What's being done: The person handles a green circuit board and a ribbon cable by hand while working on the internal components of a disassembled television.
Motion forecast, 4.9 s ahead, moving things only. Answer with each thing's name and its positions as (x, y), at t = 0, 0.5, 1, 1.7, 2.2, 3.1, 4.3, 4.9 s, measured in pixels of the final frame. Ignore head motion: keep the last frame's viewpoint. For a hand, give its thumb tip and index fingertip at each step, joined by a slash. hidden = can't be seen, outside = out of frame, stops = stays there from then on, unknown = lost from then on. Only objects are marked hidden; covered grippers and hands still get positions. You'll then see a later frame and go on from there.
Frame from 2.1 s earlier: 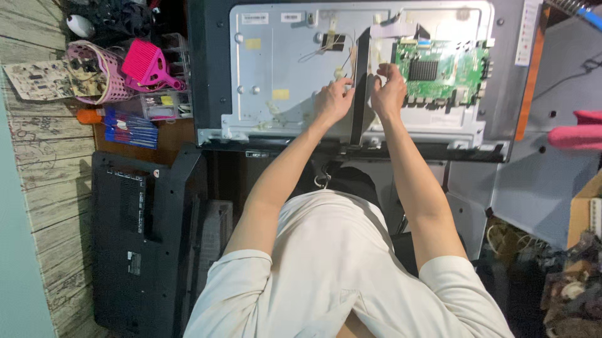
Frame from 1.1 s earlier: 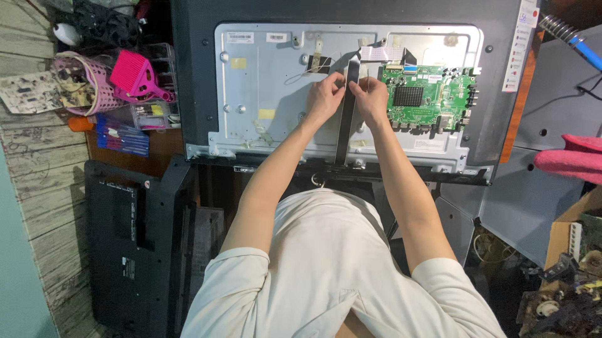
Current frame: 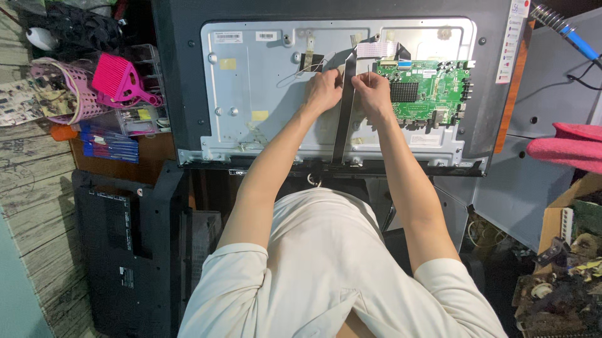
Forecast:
tan cloth tape patch: (340, 71) (330, 78) (332, 75) (342, 73) (343, 86) (338, 87) stops
left hand: (340, 86)/(340, 84) (334, 88)/(330, 90) (337, 88)/(330, 89) (344, 89)/(344, 88) (345, 121)/(342, 118) (347, 135)/(352, 121) (351, 135)/(353, 120) (354, 130)/(357, 117)
right hand: (351, 80)/(352, 83) (351, 79)/(353, 82) (350, 80)/(354, 84) (352, 80)/(352, 81) (352, 80)/(355, 78) (342, 83)/(346, 83) (354, 84)/(354, 80) (352, 99)/(343, 74)

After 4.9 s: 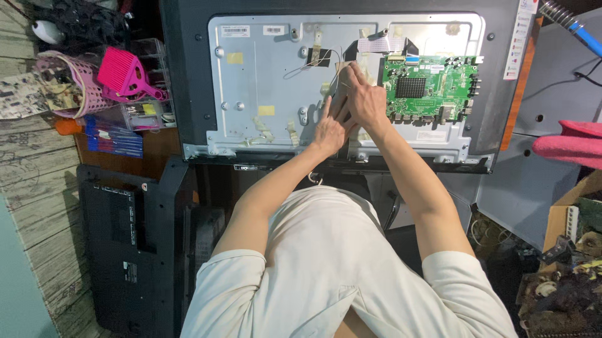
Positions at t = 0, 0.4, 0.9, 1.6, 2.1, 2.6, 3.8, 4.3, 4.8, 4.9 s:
black and white flat ribbon cable: (350, 56) (349, 56) (366, 48) (367, 47) (363, 48) (367, 47) (361, 46) stops
left hand: (360, 124)/(363, 111) (341, 103)/(351, 95) (371, 41)/(362, 26) (367, 35)/(364, 34) (355, 52)/(376, 19) (356, 56)/(365, 38) (359, 53)/(366, 35) (359, 52)/(360, 43) (355, 55)/(360, 45) (352, 51)/(361, 44)
right hand: (359, 92)/(350, 67) (357, 87)/(355, 66) (371, 79)/(373, 69) (374, 60)/(371, 65) (375, 51)/(379, 41) (370, 63)/(375, 54) (366, 57)/(370, 53) (362, 57)/(367, 54) (361, 53)/(360, 58) (363, 51)/(360, 57)

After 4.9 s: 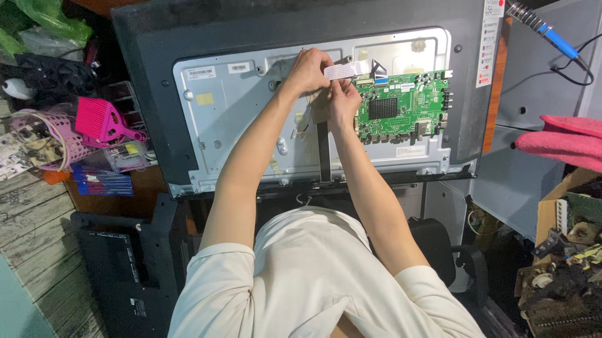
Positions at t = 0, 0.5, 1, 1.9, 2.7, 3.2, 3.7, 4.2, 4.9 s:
black and white flat ribbon cable: (330, 72) (330, 71) (334, 71) (337, 69) (335, 71) (336, 70) (340, 72) stops
left hand: (324, 81)/(331, 73) (330, 77)/(340, 58) (333, 74)/(336, 68) (339, 70)/(347, 44) (335, 66)/(337, 56) (337, 65)/(338, 60) (330, 66)/(341, 67) (328, 77)/(349, 68) (330, 86)/(337, 77)
right hand: (334, 80)/(332, 86) (331, 78)/(330, 86) (335, 81)/(335, 82) (333, 82)/(331, 83) (336, 82)/(334, 87) (335, 92)/(334, 96) (336, 94)/(337, 101) stops

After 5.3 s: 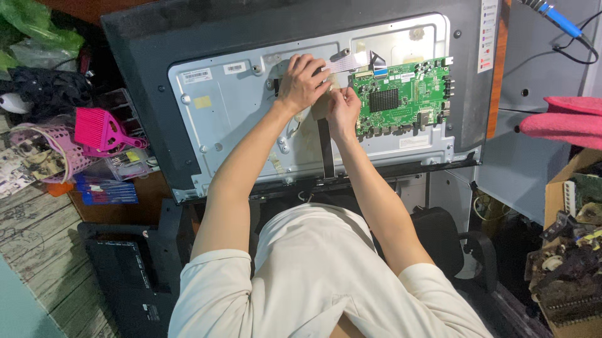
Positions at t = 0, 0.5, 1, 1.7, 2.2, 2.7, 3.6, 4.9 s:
black and white flat ribbon cable: (336, 66) (334, 66) (337, 64) (334, 64) (320, 74) stops
thin white wire with connector: hidden hidden hidden hidden hidden (303, 121) (290, 85) (262, 125)
small thin metal pick: (348, 82) (347, 92) (342, 86) hidden hidden (315, 142) (319, 150) (328, 150)
left hand: (331, 80)/(327, 72) (331, 88)/(327, 71) (333, 69)/(330, 68) (333, 57)/(330, 57) (330, 50)/(310, 43) (330, 47)/(310, 46) (289, 92)/(290, 93) (296, 177)/(296, 168)
right hand: (332, 91)/(340, 99) (330, 98)/(334, 104) (326, 86)/(326, 91) (322, 97)/(329, 70) (320, 107)/(326, 78) (314, 143)/(319, 120) (319, 152)/(326, 127) (319, 151)/(314, 158)

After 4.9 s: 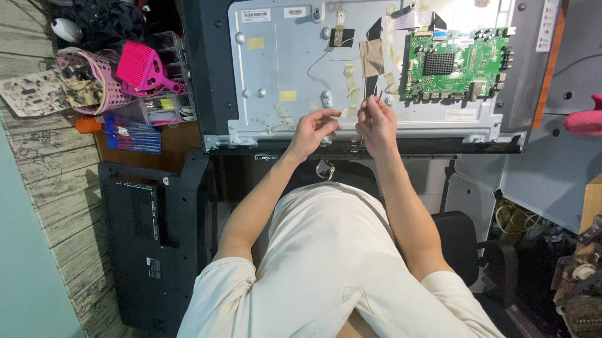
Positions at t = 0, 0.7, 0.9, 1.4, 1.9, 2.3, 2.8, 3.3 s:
thin white wire with connector: (309, 73) (312, 76) (317, 79) (370, 59) (370, 59) (355, 42) outside outside
small thin metal pick: (379, 96) (429, 108) (444, 112) (485, 122) (402, 141) (475, 137) (452, 124) (425, 113)
left hand: (340, 123)/(341, 114) (339, 134)/(335, 148) (322, 119)/(323, 127) (309, 107)/(313, 112) (398, 124)/(413, 102) (412, 56)/(414, 69) outside (371, 81)/(368, 79)
right hand: (370, 97)/(363, 103) (351, 126)/(346, 134) (382, 120)/(376, 130) (475, 114)/(461, 114) (410, 144)/(404, 140) (460, 137)/(454, 131) (441, 125)/(436, 123) (419, 120)/(420, 114)

